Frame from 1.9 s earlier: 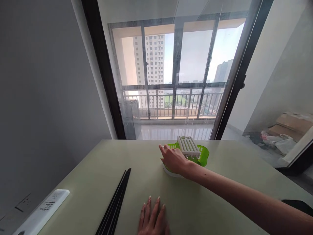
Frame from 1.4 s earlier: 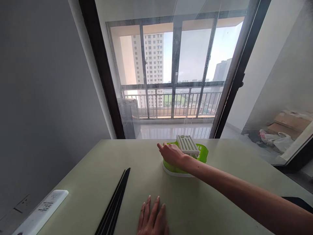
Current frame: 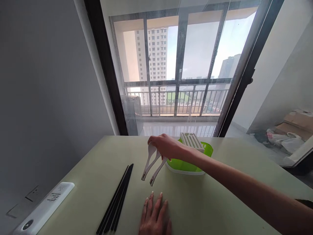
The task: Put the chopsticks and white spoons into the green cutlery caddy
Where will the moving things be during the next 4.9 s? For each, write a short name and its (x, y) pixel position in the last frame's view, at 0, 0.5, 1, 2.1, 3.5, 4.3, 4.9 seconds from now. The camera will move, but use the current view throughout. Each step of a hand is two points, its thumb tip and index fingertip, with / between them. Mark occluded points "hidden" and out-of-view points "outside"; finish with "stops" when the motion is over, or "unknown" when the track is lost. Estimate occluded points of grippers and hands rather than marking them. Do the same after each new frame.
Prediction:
green cutlery caddy: (190, 155) (190, 155) (190, 155) (190, 155) (147, 145) (142, 143) (142, 143)
bunch of white spoons: (154, 163) (141, 188) (137, 191) stops
left hand: (163, 217)/(168, 201) (165, 221)/(171, 217) (165, 224)/(171, 217) (166, 225)/(173, 218) (166, 227)/(173, 217) (168, 225)/(174, 217) (171, 220)/(174, 202)
right hand: (158, 147)/(150, 148) (138, 170)/(135, 174) (137, 174)/(134, 176) (163, 176)/(153, 172) (165, 164)/(155, 148) (182, 179)/(173, 162) (187, 184)/(177, 181)

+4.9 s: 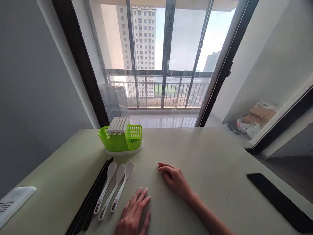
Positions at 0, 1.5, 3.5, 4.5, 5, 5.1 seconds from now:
bundle of black chopsticks: (92, 196) (92, 196) (93, 190) (87, 186) stops
left hand: (148, 213)/(152, 195) (146, 213)/(152, 196) (89, 197)/(78, 189) (79, 197)/(79, 192) (75, 198)/(76, 195) (75, 198)/(76, 195)
right hand: (166, 175)/(157, 173) (162, 179)/(151, 174) (160, 179)/(151, 177) stops

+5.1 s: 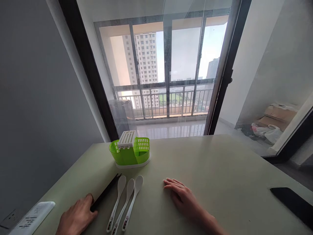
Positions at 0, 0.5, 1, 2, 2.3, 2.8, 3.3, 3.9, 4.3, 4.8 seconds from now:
bunch of white spoons: (125, 201) (125, 201) (125, 201) (125, 201) (125, 201) (128, 194) (131, 194) (144, 194) (166, 187) (184, 185)
bundle of black chopsticks: (101, 198) (97, 196) (149, 199) (164, 200) (165, 207) stops
left hand: (91, 211)/(92, 208) (95, 204)/(96, 200) (148, 206)/(151, 199) (163, 209)/(161, 194) (155, 200)/(150, 190) (129, 199)/(120, 190) (131, 201)/(131, 191) (136, 203)/(141, 195) (162, 196)/(164, 189) (183, 208)/(187, 186)
right hand: (172, 193)/(162, 191) (172, 193)/(163, 190) (174, 189)/(166, 183) (175, 192)/(166, 184) (176, 188)/(169, 183) (176, 188)/(168, 184) (175, 187)/(168, 184) (175, 188)/(168, 185) (176, 183)/(174, 168) (185, 171)/(182, 170)

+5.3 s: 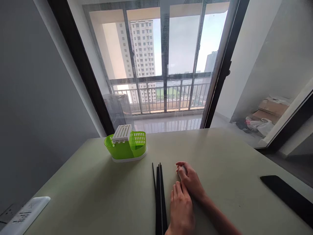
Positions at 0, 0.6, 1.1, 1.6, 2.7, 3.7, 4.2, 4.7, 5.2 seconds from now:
green cutlery caddy: (126, 144) (126, 144) (127, 144) (158, 141) (170, 142) stops
bunch of white spoons: (181, 176) (187, 203) (187, 199) (186, 197) (189, 191) stops
pair of black chopsticks: hidden hidden hidden hidden hidden hidden hidden (154, 183) (147, 182)
left hand: (182, 205)/(183, 182) (182, 189)/(183, 177) (128, 142)/(124, 134) (165, 141)/(163, 132) (144, 166)/(142, 174) (148, 177)/(145, 186) (159, 193)/(150, 192) (155, 192)/(149, 192) (147, 186)/(142, 187)
right hand: (180, 166)/(176, 165) (177, 169)/(174, 172) (179, 171)/(175, 172) (179, 169)/(176, 169) (191, 160)/(189, 161) (190, 156)/(187, 146) (189, 155)/(187, 148) (190, 155)/(188, 149) (190, 156)/(189, 150)

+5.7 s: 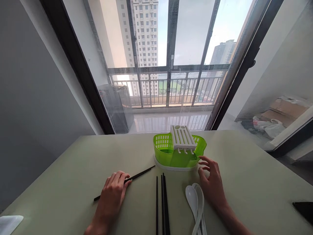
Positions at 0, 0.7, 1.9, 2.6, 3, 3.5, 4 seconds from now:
pair of black chopsticks: (125, 181) (127, 183) (149, 183) (152, 186) (161, 122) (166, 136) (167, 135)
left hand: (130, 179)/(130, 180) (131, 180)/(130, 182) (150, 191)/(149, 203) (154, 197)/(157, 198) (155, 198)/(157, 205) (156, 198)/(158, 203) (153, 191)/(154, 199)
right hand: (201, 167)/(199, 159) (204, 167)/(205, 157) (141, 185)/(148, 199) (148, 173)/(151, 186) (170, 97)/(171, 114) (165, 123)/(169, 130) (168, 121)/(166, 118)

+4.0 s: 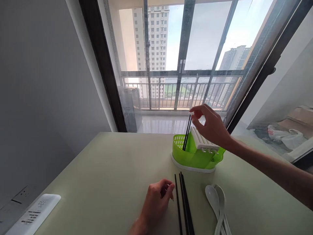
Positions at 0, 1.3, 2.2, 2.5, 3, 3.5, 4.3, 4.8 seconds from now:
pair of black chopsticks: hidden (188, 207) (186, 206) (186, 204) (178, 191) (173, 192) (171, 174) (170, 174)
left hand: (174, 184)/(174, 192) (172, 182)/(172, 190) (172, 182)/(172, 190) (174, 184)/(173, 191) (179, 193)/(188, 208) (175, 196)/(178, 209) (169, 182)/(171, 185) (169, 183)/(170, 185)
right hand: (193, 118)/(190, 116) (181, 191)/(194, 203) (179, 182)/(190, 196) (179, 182)/(192, 197) (175, 171)/(187, 183) (172, 172)/(187, 177) (169, 173)/(171, 178) (172, 157)/(173, 167)

